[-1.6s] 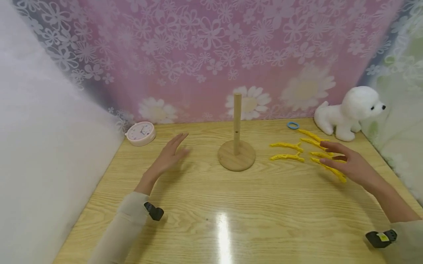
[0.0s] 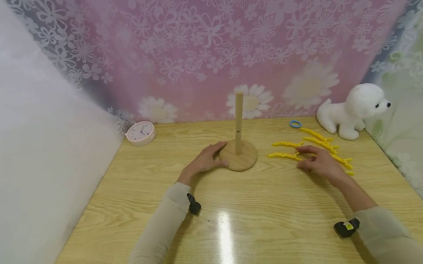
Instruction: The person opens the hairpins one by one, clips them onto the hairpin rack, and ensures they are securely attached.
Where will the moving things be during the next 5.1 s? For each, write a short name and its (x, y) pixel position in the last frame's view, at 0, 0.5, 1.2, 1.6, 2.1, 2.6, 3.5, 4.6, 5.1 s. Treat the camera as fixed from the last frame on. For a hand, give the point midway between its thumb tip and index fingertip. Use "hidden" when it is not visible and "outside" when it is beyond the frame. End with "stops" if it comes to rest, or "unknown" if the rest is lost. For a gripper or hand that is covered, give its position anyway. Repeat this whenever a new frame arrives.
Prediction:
yellow hairpin clip: (285, 155) (284, 154) (276, 148) (266, 144) (250, 145) (242, 148) (239, 150) (241, 151) (242, 151)
right hand: (299, 156) (296, 157) (291, 149) (281, 145) (263, 144) (255, 146) (252, 148) (253, 147) (267, 141)

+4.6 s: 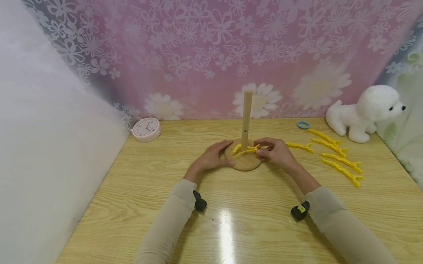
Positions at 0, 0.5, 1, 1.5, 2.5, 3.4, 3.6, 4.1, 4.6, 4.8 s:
yellow hairpin clip: (299, 146) (299, 146) (299, 146) (299, 146) (294, 146) (288, 138) (280, 137) (268, 139) (261, 139) (256, 141)
right hand: (259, 147) (275, 141) (298, 140) (312, 143) (306, 149) (297, 141) (292, 140) (281, 141) (275, 140) (270, 141)

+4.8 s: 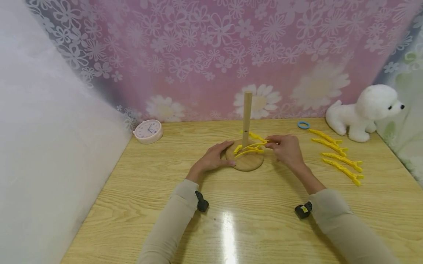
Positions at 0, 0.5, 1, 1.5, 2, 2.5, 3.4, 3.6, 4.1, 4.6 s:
yellow hairpin clip: (256, 141) (249, 143) (247, 145) stops
right hand: (270, 141) (262, 144) (260, 145) (260, 145) (263, 141) (297, 146) (355, 165) (358, 171) (362, 174) (367, 173)

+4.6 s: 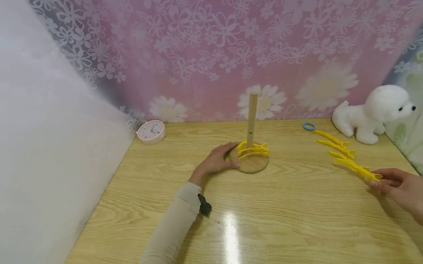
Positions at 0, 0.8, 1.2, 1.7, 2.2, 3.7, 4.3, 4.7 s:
yellow hairpin clip: (358, 169) (318, 146) (301, 138) (271, 136) (254, 139) (251, 142) stops
right hand: (376, 176) (336, 147) (317, 138) (288, 135) (270, 137) (265, 138) stops

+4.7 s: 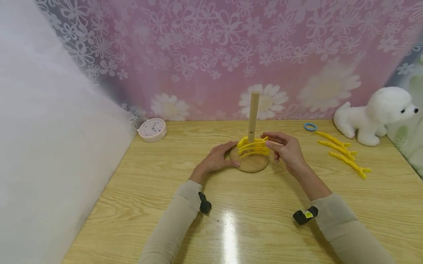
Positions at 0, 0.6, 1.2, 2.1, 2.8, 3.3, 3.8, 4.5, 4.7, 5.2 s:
yellow hairpin clip: (349, 163) (349, 163) (349, 163) (349, 163) (350, 162) (337, 151) (318, 145) (279, 136) (271, 135) (259, 136)
right hand: (267, 138) (291, 140) (349, 148) (364, 164) (366, 161) (353, 153) (335, 147) (297, 137) (290, 136) (275, 134)

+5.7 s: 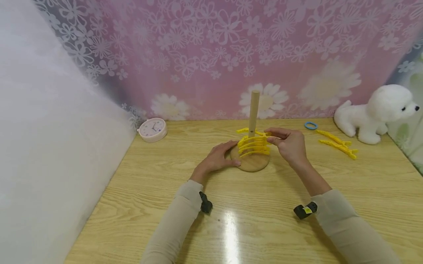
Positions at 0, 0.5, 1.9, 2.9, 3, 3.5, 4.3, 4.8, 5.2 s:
yellow hairpin clip: (338, 146) (338, 146) (338, 146) (338, 146) (338, 146) (339, 146) (337, 148) (325, 149) (311, 143)
right hand: (271, 134) (270, 136) (270, 132) (335, 143) (341, 144) (353, 151) (353, 150) (337, 148) (325, 142)

